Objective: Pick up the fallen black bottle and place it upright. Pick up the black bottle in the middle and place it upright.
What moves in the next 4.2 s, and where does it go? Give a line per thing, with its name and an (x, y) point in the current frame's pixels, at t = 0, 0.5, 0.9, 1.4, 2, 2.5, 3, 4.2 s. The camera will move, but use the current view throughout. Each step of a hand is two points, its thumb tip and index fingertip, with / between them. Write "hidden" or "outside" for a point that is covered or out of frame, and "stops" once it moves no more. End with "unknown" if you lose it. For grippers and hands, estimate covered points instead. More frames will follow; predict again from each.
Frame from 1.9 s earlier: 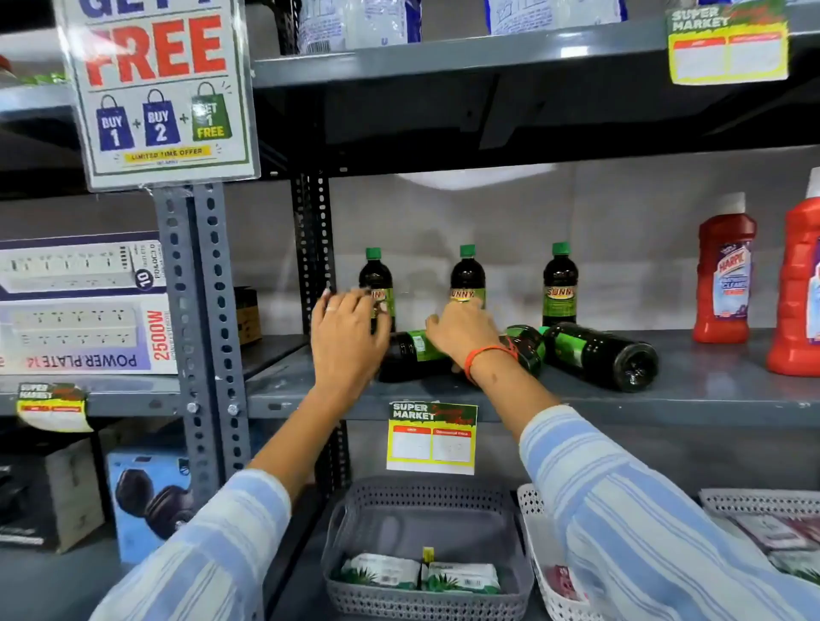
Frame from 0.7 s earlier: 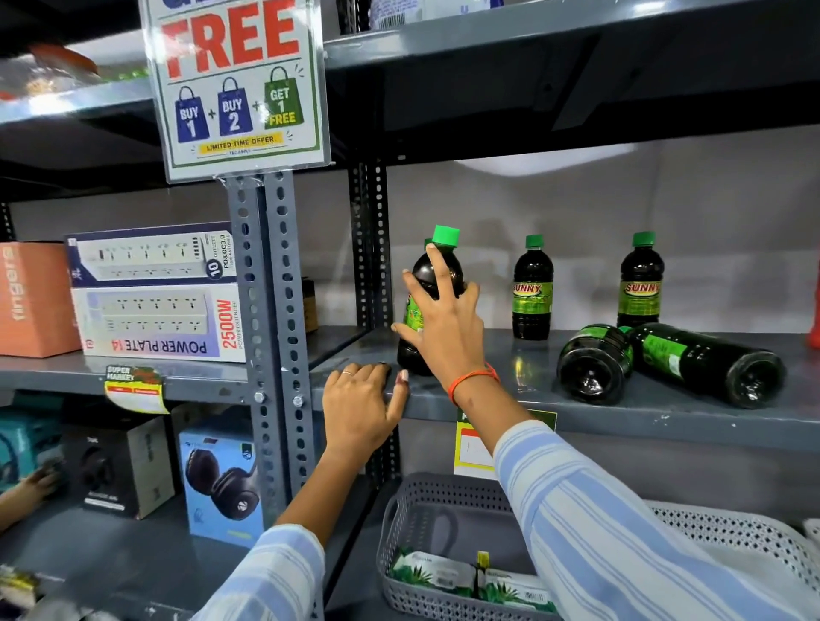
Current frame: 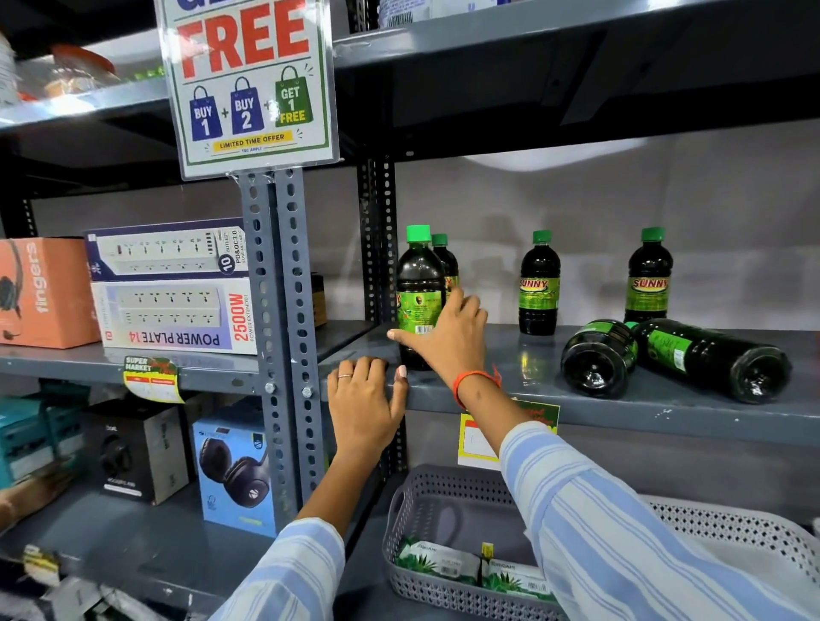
black Sunny bottle with green cap: (420, 300) (416, 300) (405, 303) (398, 304) stops
black Sunny bottle with green cap: (598, 357) (598, 357) (598, 357) (598, 357) (580, 353) (554, 301) (550, 300) (538, 305)
left hand: (398, 369)/(381, 384) (396, 370)/(381, 383) (397, 365)/(370, 347) (454, 374)/(419, 324) (544, 379)/(505, 390) (539, 379)/(503, 396) (539, 378)/(505, 387) (542, 374)/(496, 328)
right hand: (393, 339)/(450, 296) (387, 351)/(424, 322) (393, 356)/(403, 335) (477, 299)/(484, 298) (545, 341)/(581, 295) (525, 340)/(568, 299) (522, 338)/(551, 315) (529, 355)/(524, 335)

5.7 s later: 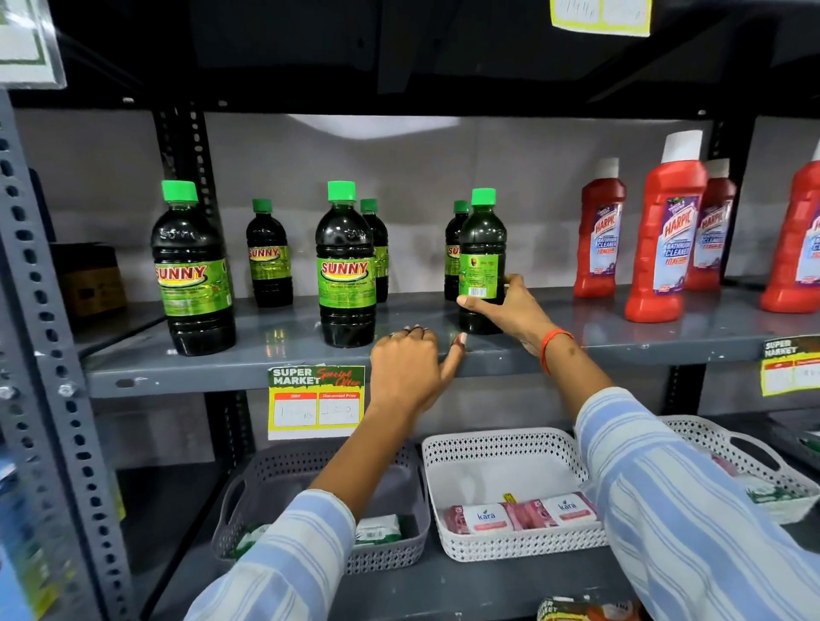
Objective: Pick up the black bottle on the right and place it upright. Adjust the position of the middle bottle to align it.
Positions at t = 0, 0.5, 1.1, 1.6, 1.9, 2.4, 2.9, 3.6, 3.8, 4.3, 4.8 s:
black Sunny bottle with green cap: (345, 269) (345, 269) (345, 269) (345, 269) (345, 269) (345, 269) (345, 269) (345, 269) (345, 269) (345, 269) (367, 268)
black Sunny bottle with green cap: (482, 265) (481, 264) (480, 269) (472, 267) (469, 267) (499, 267) (505, 267) stops
left hand: (461, 337)/(425, 353) (459, 340)/(425, 364) (464, 339)/(430, 358) (462, 333)/(427, 352) (465, 319)/(444, 321) (494, 322)/(484, 313) (509, 321)/(492, 313) (507, 318)/(495, 307) (502, 309)/(483, 291) (350, 285)/(306, 242) (363, 303)/(355, 289)
right hand: (455, 300)/(488, 287) (448, 310)/(466, 305) (450, 319)/(472, 298) (457, 311)/(460, 301) (479, 319)/(469, 312) (514, 323)/(495, 306) (514, 321)/(500, 305) (513, 318)/(503, 306) (499, 315)/(521, 278) (385, 302)/(397, 260) (358, 310)/(362, 304)

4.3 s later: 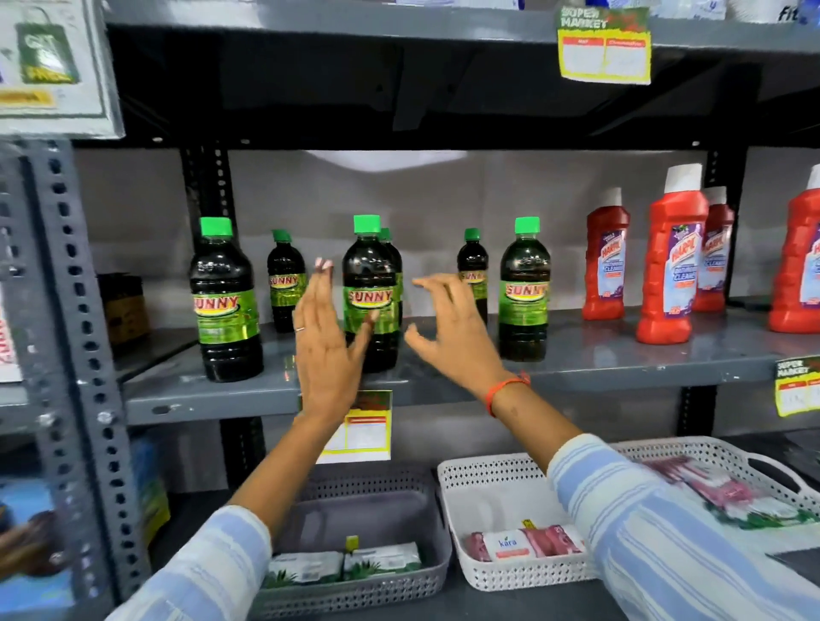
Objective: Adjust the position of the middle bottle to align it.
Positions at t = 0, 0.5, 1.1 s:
black Sunny bottle with green cap: (369, 297) (387, 295) (385, 297)
left hand: (374, 312)/(332, 273) (384, 329)/(374, 316) (361, 318)/(312, 282)
right hand: (406, 328)/(416, 288) (379, 336)/(382, 330) (397, 305)/(428, 274)

